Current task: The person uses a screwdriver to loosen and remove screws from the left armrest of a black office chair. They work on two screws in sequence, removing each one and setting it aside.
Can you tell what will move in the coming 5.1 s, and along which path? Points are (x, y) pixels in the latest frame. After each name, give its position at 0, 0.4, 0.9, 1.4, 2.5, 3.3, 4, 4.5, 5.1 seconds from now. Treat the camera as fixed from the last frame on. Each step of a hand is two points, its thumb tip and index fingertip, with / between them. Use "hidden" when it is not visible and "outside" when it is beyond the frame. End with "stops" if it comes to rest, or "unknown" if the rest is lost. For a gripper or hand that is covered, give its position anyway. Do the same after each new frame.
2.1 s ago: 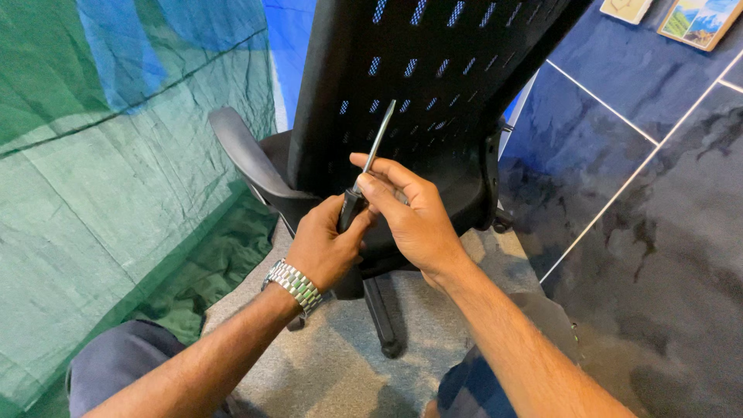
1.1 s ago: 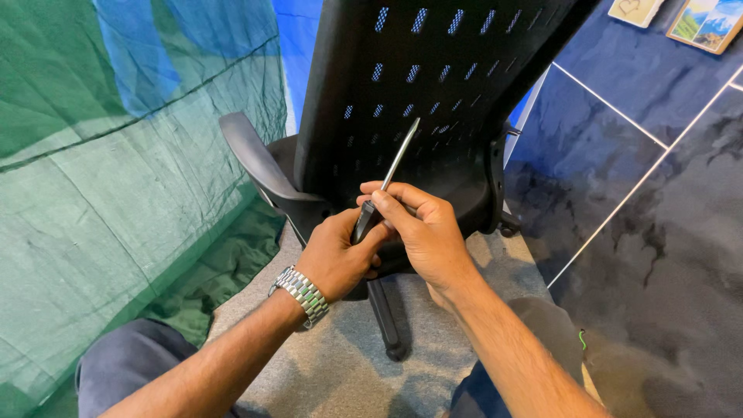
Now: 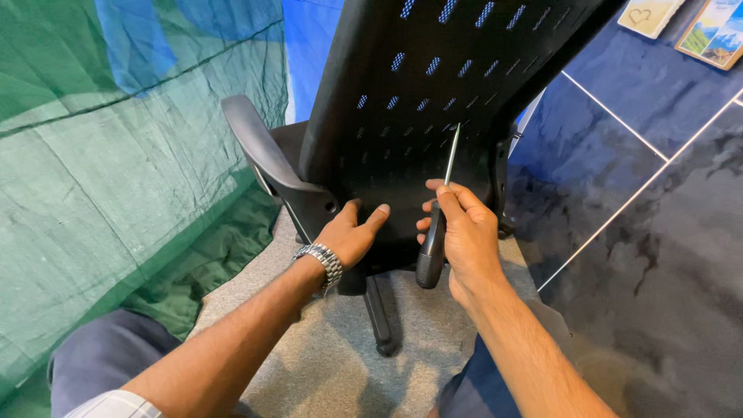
black-handled screwdriver: (440, 207) (457, 205) (454, 202) (485, 183) (421, 262) (367, 252) (319, 248) stops
black office chair: (412, 149) (402, 145) (387, 153) (384, 156) (384, 156) (396, 159) (386, 158) stops
left hand: (384, 209)/(352, 203) (350, 200)/(332, 198) (329, 187)/(307, 185) (357, 170)/(362, 179) (360, 205)/(353, 206) (278, 189)/(264, 191) (289, 201)/(271, 202) (291, 198)/(272, 202) (291, 195)/(257, 200)
right hand: (442, 188)/(425, 184) (460, 186)/(443, 180) (456, 186)/(438, 180) (493, 153)/(450, 164) (416, 248)/(415, 239) (373, 247)/(360, 233) (324, 247)/(317, 231) stops

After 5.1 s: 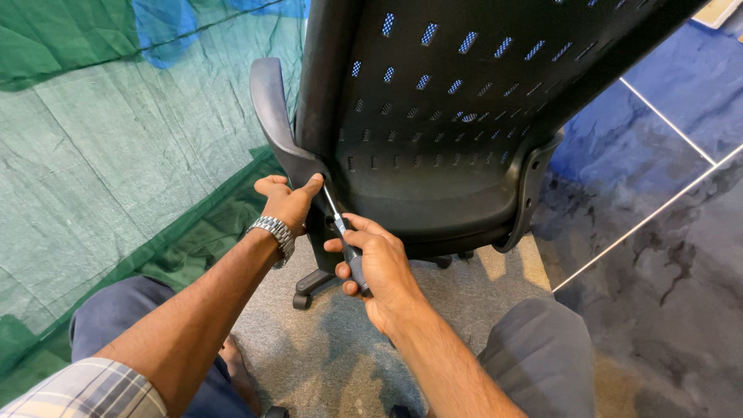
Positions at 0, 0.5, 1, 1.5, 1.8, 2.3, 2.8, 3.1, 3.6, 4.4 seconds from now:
left hand: (319, 175)/(283, 179) (321, 176)/(288, 184) (323, 173)/(298, 188) (330, 176)/(326, 190) (335, 174)/(337, 185) stops
right hand: (349, 234)/(343, 217) (353, 234)/(347, 214) (353, 237)/(352, 214) (348, 243)/(355, 213) (359, 232)/(360, 212) (352, 233)/(350, 212) (349, 234)/(352, 211) (366, 225)/(347, 213) (364, 231)/(353, 212) (354, 230)/(345, 210)

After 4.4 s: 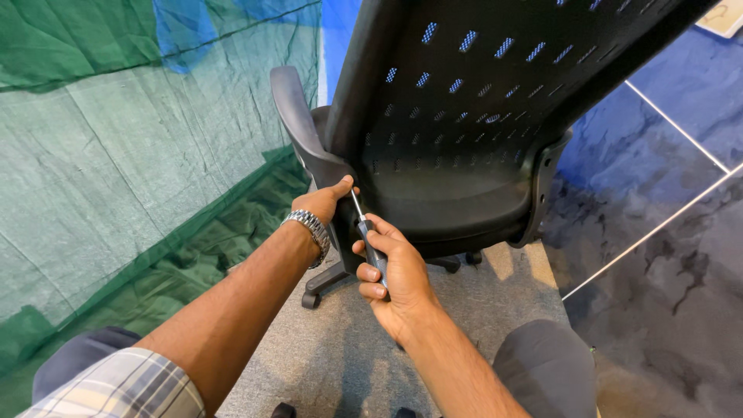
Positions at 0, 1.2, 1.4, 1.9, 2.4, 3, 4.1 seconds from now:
right hand: (372, 233)/(363, 213) (356, 243)/(361, 226) (359, 239)/(364, 225) (365, 238)/(363, 218) (375, 238)/(358, 227) (366, 235)/(370, 224) (371, 243)/(363, 222)

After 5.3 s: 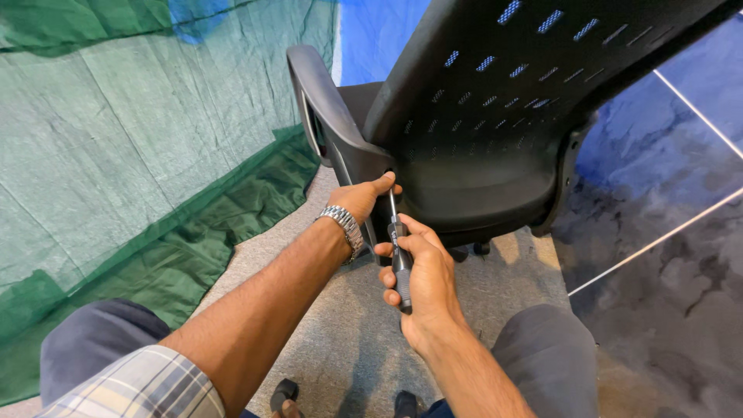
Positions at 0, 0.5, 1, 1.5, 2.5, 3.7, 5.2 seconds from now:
black-handled screwdriver: (397, 235) (404, 234) (408, 238) (412, 238) (407, 236) (398, 229) (394, 229)
left hand: (391, 173)/(396, 188) (395, 174)/(399, 190) (392, 177)/(399, 191) (394, 181)/(401, 190) (385, 176)/(390, 187) (403, 198)/(395, 208) (389, 203)/(387, 210)
right hand: (405, 239)/(397, 217) (417, 243)/(407, 218) (414, 243)/(412, 226) (420, 237)/(410, 217) (402, 244)/(405, 215) (403, 235)/(395, 219) (391, 248)/(394, 215)

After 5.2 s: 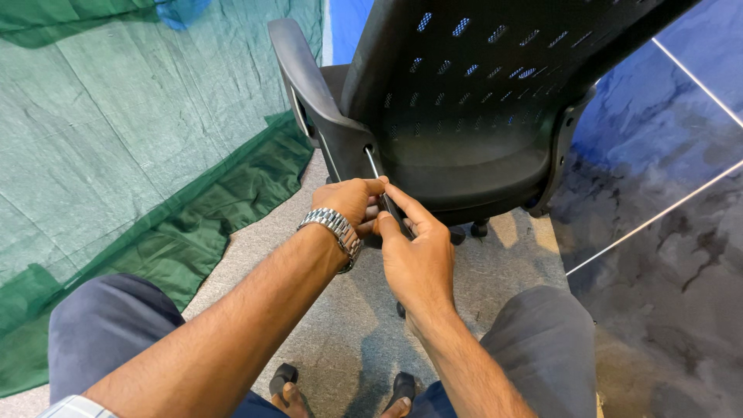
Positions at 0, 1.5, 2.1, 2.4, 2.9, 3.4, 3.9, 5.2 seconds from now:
black-handled screwdriver: (389, 204) (374, 205) stops
left hand: (384, 178)/(382, 186) (365, 167)/(360, 179) (366, 154)/(371, 162) (367, 151)/(365, 164) (361, 148)/(367, 157) (368, 142)/(363, 159) (366, 147)/(364, 160) (366, 149)/(365, 160)
right hand: (385, 222)/(389, 190) (378, 208)/(375, 185) (379, 203)/(374, 183) (376, 200)/(375, 184) (393, 199)/(378, 184) (374, 203)/(380, 182) (398, 205)/(382, 200) (378, 204)/(380, 187)

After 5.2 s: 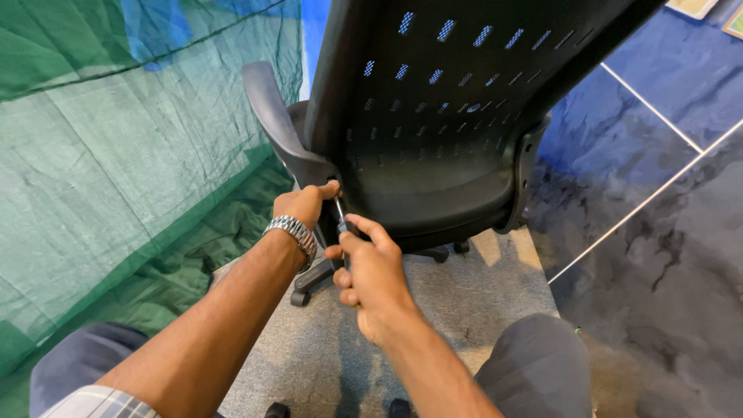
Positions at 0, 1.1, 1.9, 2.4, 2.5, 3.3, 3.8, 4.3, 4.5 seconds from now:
right hand: (346, 237)/(348, 219) (361, 241)/(356, 223) (350, 238)/(355, 218) (361, 230)/(351, 213) (356, 236)/(352, 214) (357, 237)/(352, 215) (356, 246)/(354, 222) (346, 246)/(350, 215) (347, 250)/(362, 222)

